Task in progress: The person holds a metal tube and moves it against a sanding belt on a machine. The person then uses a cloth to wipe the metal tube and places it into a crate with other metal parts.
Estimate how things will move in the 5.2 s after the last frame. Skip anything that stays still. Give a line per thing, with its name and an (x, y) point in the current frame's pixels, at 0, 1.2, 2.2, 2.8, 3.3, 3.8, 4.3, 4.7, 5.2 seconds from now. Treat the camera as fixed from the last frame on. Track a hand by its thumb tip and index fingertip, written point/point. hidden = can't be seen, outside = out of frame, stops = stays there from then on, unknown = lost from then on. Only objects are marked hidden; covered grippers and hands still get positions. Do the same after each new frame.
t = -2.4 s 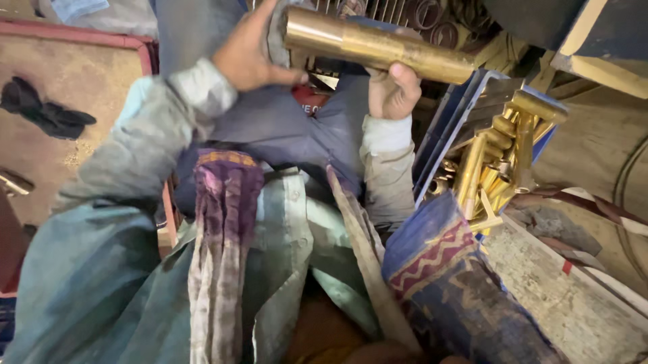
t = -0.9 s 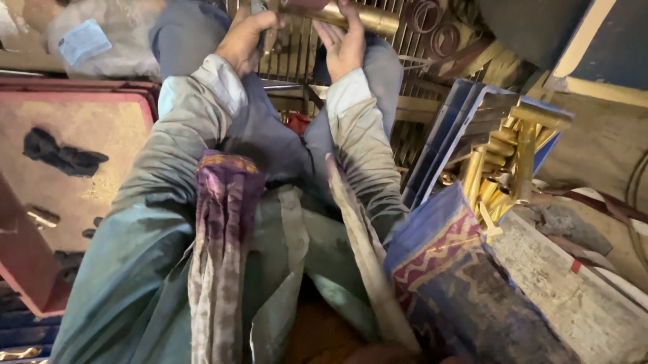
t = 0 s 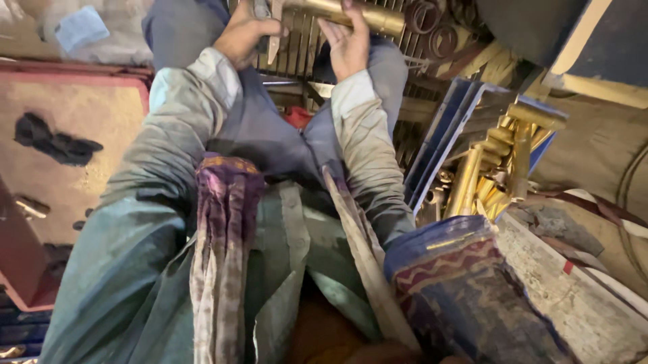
brass tube with flat spout: (344, 12) (344, 14) (356, 51) (375, 28) (345, 16) (355, 19) (375, 31) stops
small grey cloth: (260, 10) (262, 20) (263, 44) (277, 41) (258, 27) (262, 29) (281, 35) stops
left hand: (280, 29)/(275, 4) (280, 45)/(276, 10) (280, 70)/(265, 18) (286, 48)/(285, 41) (276, 39)/(271, 20) (279, 47)/(278, 25) (293, 46)/(282, 43) (290, 53)/(294, 51) (296, 46)/(293, 50)
right hand: (352, 13)/(346, 5) (352, 14)/(351, 6) (372, 80)/(377, 31) (357, 28)/(356, 23) (347, 14)/(339, 12) (355, 22)/(354, 12) (370, 36)/(369, 21) (371, 34)/(368, 28) (368, 33)/(368, 16)

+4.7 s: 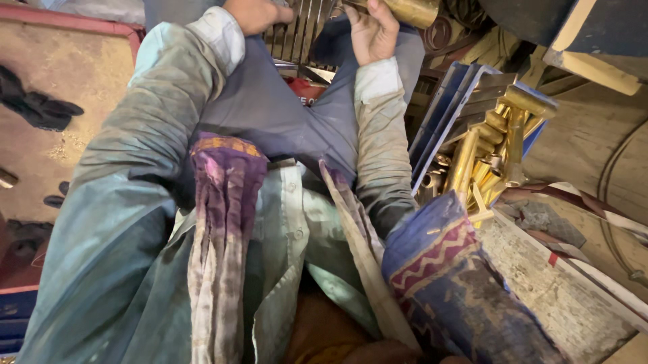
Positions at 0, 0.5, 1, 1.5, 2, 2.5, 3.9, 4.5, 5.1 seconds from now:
brass tube with flat spout: (390, 5) (386, 2) (380, 4) (355, 5) (364, 7) outside (379, 8) (355, 6) (351, 6)
small grey cloth: (281, 3) (284, 5) (287, 8) outside (286, 10) (279, 5) (296, 14) (282, 7) (275, 1)
left hand: (289, 22)/(292, 20) (296, 14)/(292, 19) (299, 28)/(299, 18) (299, 10)/(299, 1) (296, 32)/outside (292, 33)/outside outside outside outside
right hand: (378, 6)/outside (375, 5)/outside (378, 4)/outside (363, 1)/outside (372, 6)/(369, 0) (364, 1)/outside (386, 13)/outside (369, 3)/outside (360, 2)/outside

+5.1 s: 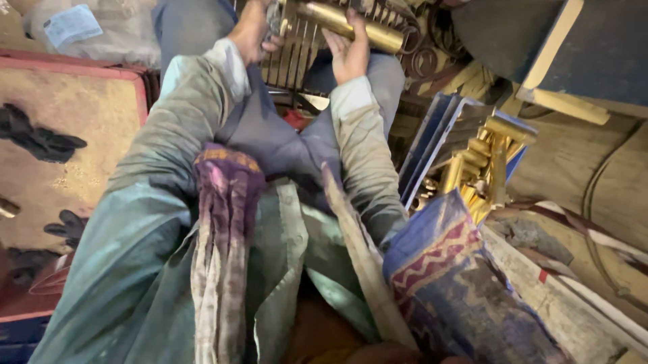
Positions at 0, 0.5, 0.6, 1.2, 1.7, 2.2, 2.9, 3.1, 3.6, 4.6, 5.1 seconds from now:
brass tube with flat spout: (346, 24) (364, 59) (364, 72) (349, 104) (359, 76) (363, 25) (230, 178) (73, 212) outside (43, 79) (37, 103)
small grey cloth: (273, 18) (267, 37) (264, 40) (283, 58) (283, 48) (294, 15) (192, 11) (171, 72) (128, 71) (73, 69) hidden
left hand: outside/(280, 8) (291, 65)/(278, 9) (290, 66)/(276, 14) (294, 81)/(294, 44) (298, 77)/(293, 25) (307, 38)/(304, 4) (235, 41)/outside (194, 104)/(163, 30) (45, 80)/outside (111, 84)/(66, 56) (71, 90)/(40, 71)
right hand: (355, 21)/(350, 12) (366, 79)/(386, 39) (364, 92)/(385, 47) (373, 117)/(378, 69) (381, 91)/(386, 55) (379, 20)/(372, 7) (293, 184)/(293, 119) (211, 174)/(223, 79) (158, 107)/(145, 77) (156, 105)/(147, 77) (164, 101)/(155, 75)

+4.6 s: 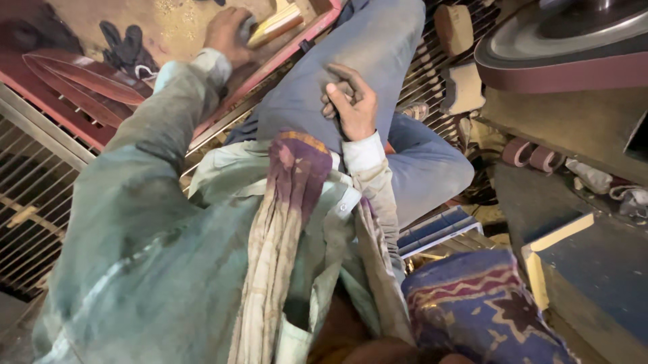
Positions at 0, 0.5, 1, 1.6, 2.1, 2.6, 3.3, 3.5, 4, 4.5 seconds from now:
brass tube with flat spout: (275, 26) (257, 33) stops
small grey cloth: (246, 28) hidden hidden hidden hidden hidden (175, 51) (196, 54) (141, 72) (197, 79)
left hand: (260, 53)/(249, 19) (234, 40)/(221, 14) (173, 62)/(153, 40) (181, 93)/(168, 69) unknown
right hand: (330, 87)/(332, 68) (333, 88)/(334, 70) (335, 86)/(337, 68) (338, 73)/(341, 55) (339, 78)/(343, 60) (333, 84)/(335, 67) (320, 71)/(321, 49) (290, 69)/(285, 46) (292, 72)/(284, 52) (301, 70)/(292, 50)

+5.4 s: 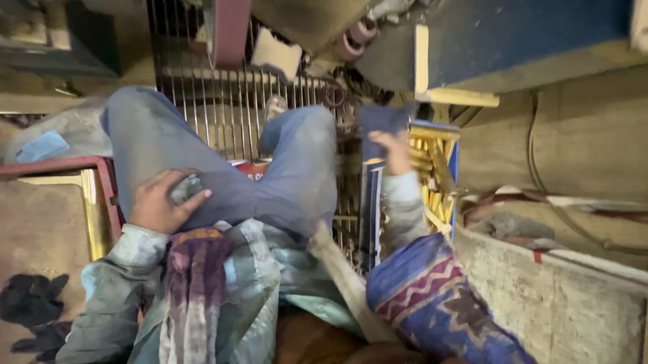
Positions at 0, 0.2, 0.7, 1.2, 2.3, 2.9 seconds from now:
small grey cloth: (185, 189) (177, 177) (159, 166) (143, 154) (128, 137) (250, 157)
brass tube with flat spout: hidden hidden hidden hidden (395, 163) (436, 174)
flat dark blue piece: (385, 123) (543, 27) hidden hidden hidden hidden
left hand: (208, 190)/(196, 171) (196, 179)/(183, 162) (182, 164)/(169, 151) (169, 157)/(153, 149) (155, 135)/(135, 127) (264, 173)/(257, 149)
right hand: (374, 132)/(378, 117) (493, 51)/(531, 25) unknown

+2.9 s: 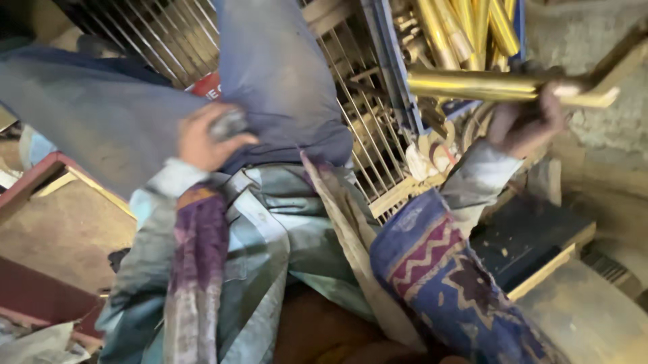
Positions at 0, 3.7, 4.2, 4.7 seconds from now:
small grey cloth: (229, 124) hidden (141, 57) (133, 57)
brass tube with flat spout: (496, 87) (194, 42) (196, 35) (191, 34)
right hand: (547, 91)/(547, 72) (209, 80)/(187, 36) (210, 77)/(179, 31) (203, 73)/(176, 39)

